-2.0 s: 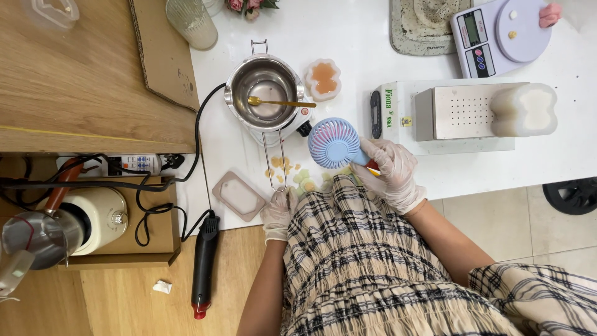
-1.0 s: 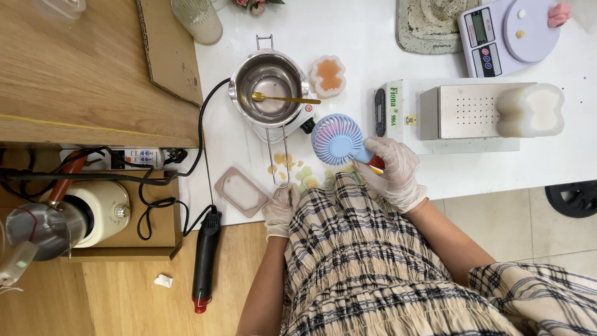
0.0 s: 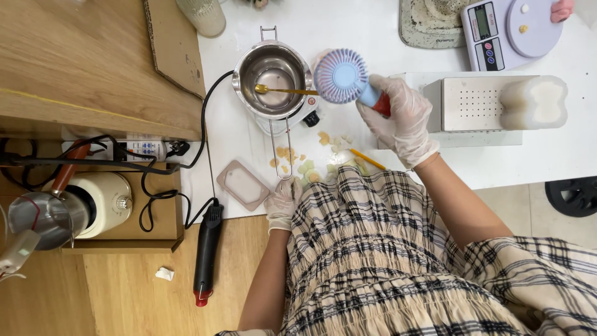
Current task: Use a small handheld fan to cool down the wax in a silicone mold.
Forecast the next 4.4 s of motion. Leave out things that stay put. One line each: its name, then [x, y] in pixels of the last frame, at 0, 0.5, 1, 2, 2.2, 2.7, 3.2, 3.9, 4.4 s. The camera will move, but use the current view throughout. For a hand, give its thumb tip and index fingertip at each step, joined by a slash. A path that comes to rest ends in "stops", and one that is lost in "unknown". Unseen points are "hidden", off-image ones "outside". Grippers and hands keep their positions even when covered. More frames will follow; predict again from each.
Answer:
light blue handheld fan: [347, 80] [351, 28] [345, 23] [359, 16] [362, 16] [341, 25] [338, 35] [344, 38] [347, 52]
right hand: [358, 101]/[373, 81] [363, 52]/[379, 23] [361, 45]/[373, 16] [372, 35]/[380, 3] [374, 33]/[386, 5] [357, 43]/[367, 16] [355, 55]/[363, 26] [363, 58]/[371, 31] [367, 69]/[368, 43]

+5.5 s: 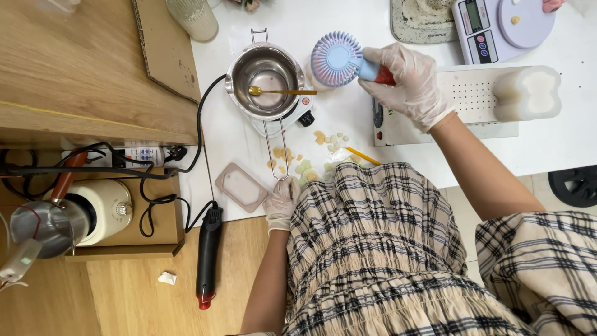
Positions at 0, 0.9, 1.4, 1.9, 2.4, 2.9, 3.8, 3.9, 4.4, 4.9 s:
light blue handheld fan: [344, 62] [327, 117] [324, 108] [323, 52] [318, 61] [314, 63] [323, 65] [326, 65] [324, 64] [318, 64]
left hand: [296, 185]/[290, 179] [308, 160]/[310, 139] [343, 139]/[331, 118] [341, 78]/[321, 78] [335, 87]/[300, 72] [330, 88]/[294, 73] [337, 89]/[308, 70] [338, 89]/[309, 68] [336, 89]/[303, 66] [329, 89]/[303, 76]
right hand: [362, 82]/[363, 56] [343, 150]/[355, 123] [350, 169]/[349, 138] [416, 143]/[419, 127] [414, 148]/[415, 133] stops

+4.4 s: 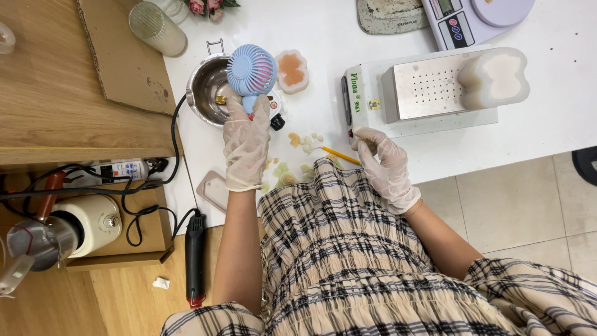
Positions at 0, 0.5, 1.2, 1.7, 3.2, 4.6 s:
light blue handheld fan: [251, 76] [250, 75] [248, 69] [249, 66] [242, 60] [320, 109]
left hand: [264, 98]/[234, 80] [263, 98]/[241, 88] [262, 102]/[241, 92] [250, 152]/[236, 145] [257, 84]/[245, 88] [270, 205]/[272, 202]
right hand: [360, 144]/[358, 133] [360, 145]/[358, 132] [360, 144]/[357, 133] [361, 143]/[359, 132] [360, 148]/[359, 136] [320, 139]/[326, 131]

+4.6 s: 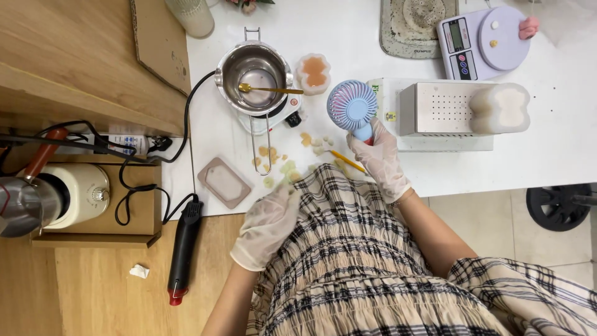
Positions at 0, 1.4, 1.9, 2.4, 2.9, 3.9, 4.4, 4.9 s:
light blue handheld fan: [354, 109] [329, 116] [327, 118] [319, 71] [314, 32] [316, 57] [323, 105] [328, 112]
left hand: [294, 194]/[292, 193] [254, 217]/[246, 212] [260, 221]/[245, 210] [271, 222]/[243, 208] [271, 233]/[259, 217] [272, 222]/[251, 212] [276, 217]/[259, 214] [271, 224]/[262, 220]
right hand: [349, 138]/[354, 131] [332, 139]/[335, 121] [330, 140]/[333, 120] [327, 100]/[334, 81] [331, 63]/[334, 45] [341, 76]/[337, 53] [343, 124]/[340, 104] [341, 137]/[345, 116]

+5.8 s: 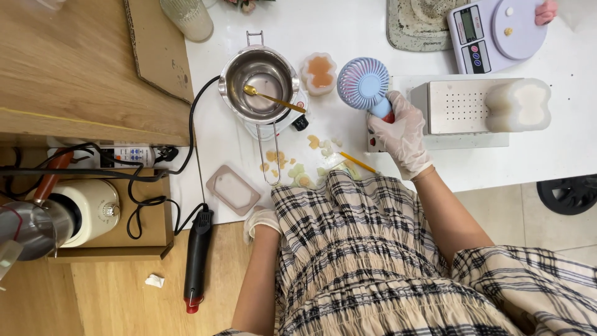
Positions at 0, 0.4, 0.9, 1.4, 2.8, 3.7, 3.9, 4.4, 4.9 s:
light blue handheld fan: [366, 88] [377, 73] [358, 98] [345, 105] [334, 71] [334, 45] [332, 46] [332, 35] [345, 35]
left hand: [280, 223]/[272, 218] [284, 220]/[275, 217] [281, 237]/[275, 224] [282, 232]/[275, 223] [282, 228]/[274, 222] [283, 219]/[276, 216] [284, 224]/[277, 218] [282, 221]/[277, 218] [283, 227]/[277, 224]
right hand: [371, 116]/[378, 99] [375, 106]/[381, 93] [360, 126]/[368, 114] [348, 135]/[357, 115] [341, 104]/[349, 84] [340, 77]/[347, 66] [340, 77]/[346, 67] [340, 69]/[347, 54] [350, 67]/[357, 59]

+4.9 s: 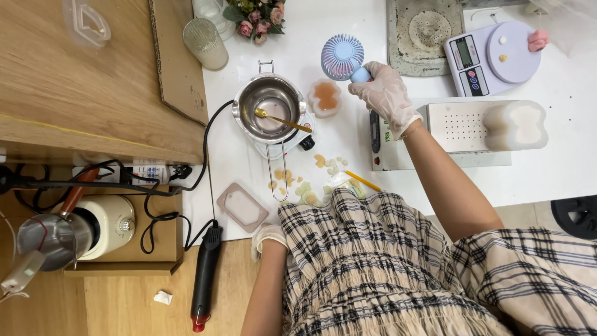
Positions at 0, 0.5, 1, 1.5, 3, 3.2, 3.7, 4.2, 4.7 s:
light blue handheld fan: [345, 60] [336, 58] [328, 69] [327, 69] [325, 75] [325, 74] [322, 72] [325, 82] [333, 105]
right hand: [350, 88]/[357, 81] [346, 88]/[352, 73] [342, 95]/[344, 79] [341, 96]/[344, 80] [343, 102]/[343, 80] [344, 99]/[342, 80] [339, 97]/[337, 78] [338, 109]/[339, 93] [341, 132]/[347, 113]

